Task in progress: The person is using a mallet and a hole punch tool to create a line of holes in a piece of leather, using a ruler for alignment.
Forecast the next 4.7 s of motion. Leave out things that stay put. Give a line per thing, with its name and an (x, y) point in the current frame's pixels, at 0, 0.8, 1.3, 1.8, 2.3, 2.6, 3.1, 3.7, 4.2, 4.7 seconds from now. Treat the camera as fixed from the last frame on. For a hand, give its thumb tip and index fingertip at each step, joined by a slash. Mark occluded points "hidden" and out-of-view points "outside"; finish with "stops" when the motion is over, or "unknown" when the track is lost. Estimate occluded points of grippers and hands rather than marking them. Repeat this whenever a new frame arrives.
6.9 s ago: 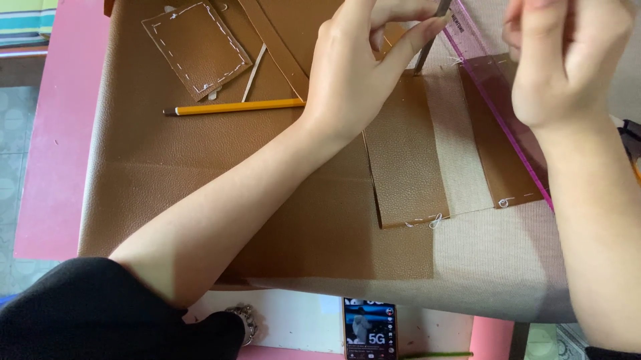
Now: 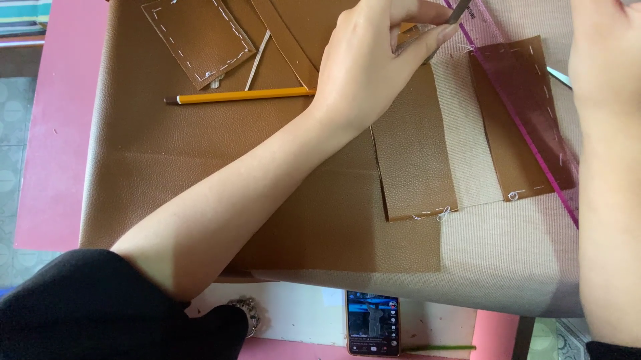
metal hole punch: (453, 18) (454, 19) (457, 17) (433, 13) (423, 4) (407, 3) (409, 3) (417, 6) (418, 5) (434, 6)
left hand: (446, 31)/(446, 19) (451, 32)/outside (452, 32)/outside (433, 18)/outside (426, 10)/outside outside (413, 2)/outside (420, 4)/outside (422, 5)/outside (434, 14)/outside

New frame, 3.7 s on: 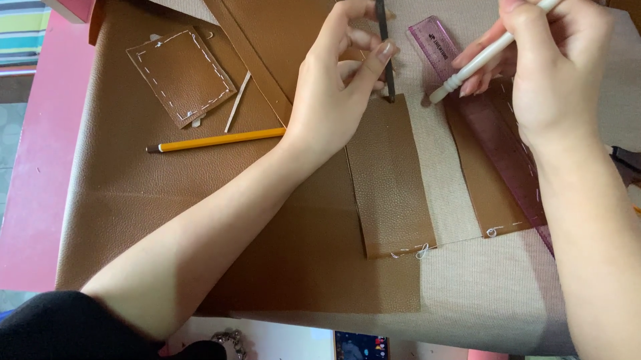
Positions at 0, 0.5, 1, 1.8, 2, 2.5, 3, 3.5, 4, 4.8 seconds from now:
metal hole punch: (386, 48) (387, 47) (401, 49) (405, 45) (403, 46) (399, 57) (409, 57) (406, 56) (408, 51) (411, 50)
small white mallet: (511, 36) (507, 39) (504, 39) outside outside (455, 23) outside (485, 18) (472, 14) (480, 23)
left hand: (389, 46)/(384, 21) (391, 48)/(383, 22) (402, 56)/(401, 28) (393, 64)/(405, 30) (396, 64)/(405, 30) (399, 69)/(398, 47) (407, 77)/(406, 57) (412, 70)/(403, 62) (409, 65)/(405, 60) (409, 69)/(411, 63)
right hand: (500, 5)/(475, 51) (500, 5)/(472, 54) outside/(480, 52) outside/(496, 21) outside (489, 11)/(499, 38) outside/(543, 27) outside/(531, 39) outside/(520, 38) outside/(534, 40)

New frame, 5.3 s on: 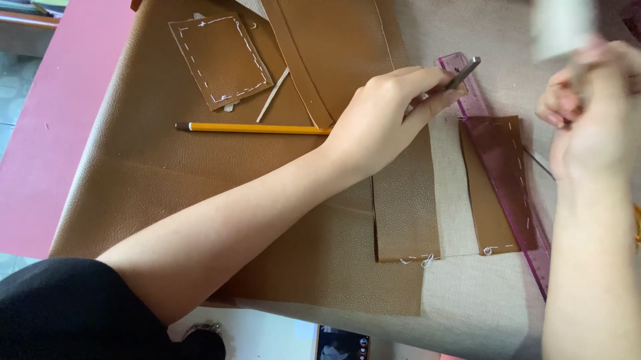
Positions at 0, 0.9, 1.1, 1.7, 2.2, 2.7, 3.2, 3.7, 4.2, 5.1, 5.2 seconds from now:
small white mallet: (571, 48) (588, 44) (529, 62) (502, 66) (594, 49) (616, 74) (545, 47) (541, 50) (510, 63) (499, 71) (499, 71)
left hand: (455, 94)/(438, 107) (456, 98)/(440, 105) (451, 101)/(451, 93) (449, 102)/(444, 96) (453, 101)/(442, 106) (449, 105)/(442, 105) (448, 105)/(433, 110) (447, 104)/(440, 105) (451, 102)/(451, 88) (458, 96)/(463, 78) (463, 92)/(466, 75)
right hand: (590, 45)/(590, 72) (593, 49)/(585, 99) (559, 44)/(557, 83) (537, 49)/(532, 87) (582, 74)/(555, 94) (616, 41)/(573, 98) (575, 43)/(559, 87) (557, 52)/(543, 99) (546, 50)/(549, 99) (527, 53)/(510, 100) (527, 54)/(509, 102)

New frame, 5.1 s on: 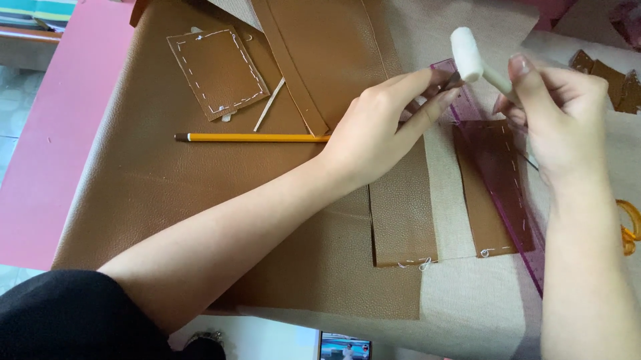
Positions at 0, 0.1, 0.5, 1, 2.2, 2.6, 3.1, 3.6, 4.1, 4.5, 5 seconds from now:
small white mallet: (489, 75) (489, 75) (488, 78) (490, 78) (495, 69) (491, 66) (534, 56) (496, 73) (529, 58) (498, 64) (488, 71)
left hand: (449, 101)/(453, 84) (453, 97)/(456, 81) (452, 97)/(454, 77) (452, 97)/(440, 91) (452, 98)/(440, 88) (454, 98)/(443, 90) (449, 99)/(442, 87) (443, 98)/(441, 84) (452, 98)/(445, 89) stops
right hand: (515, 58)/(501, 103) (514, 59)/(500, 105) (506, 65)/(486, 111) (507, 64)/(492, 107) (515, 64)/(507, 72) (525, 74)/(511, 96) (547, 65)/(533, 97) (521, 51)/(502, 98) (545, 60)/(526, 92) (537, 47)/(517, 87) (517, 55)/(506, 104)

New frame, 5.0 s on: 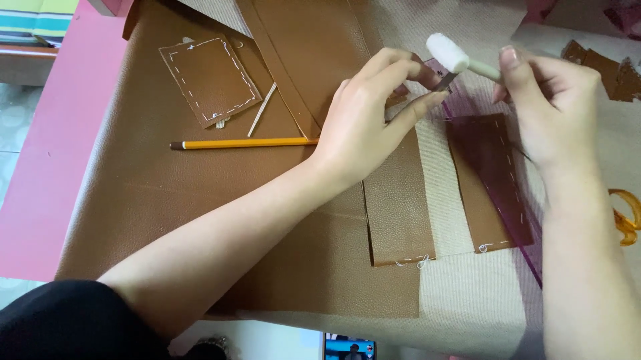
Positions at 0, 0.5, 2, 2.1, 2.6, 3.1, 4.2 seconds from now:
small white mallet: (477, 67) (512, 50) (525, 41) (503, 52) (498, 53) (477, 87) (505, 53)
left hand: (440, 98)/(434, 88) (435, 96)/(433, 88) (438, 98)/(430, 88) (437, 99)/(426, 87) (439, 98)/(427, 90) (414, 110)/(431, 93) (437, 100)/(423, 91)
right hand: (505, 50)/(497, 99) (552, 48)/(541, 64) (560, 26)/(532, 93) (544, 32)/(530, 90) (530, 47)/(528, 63) (520, 58)/(513, 100) (557, 34)/(525, 94)

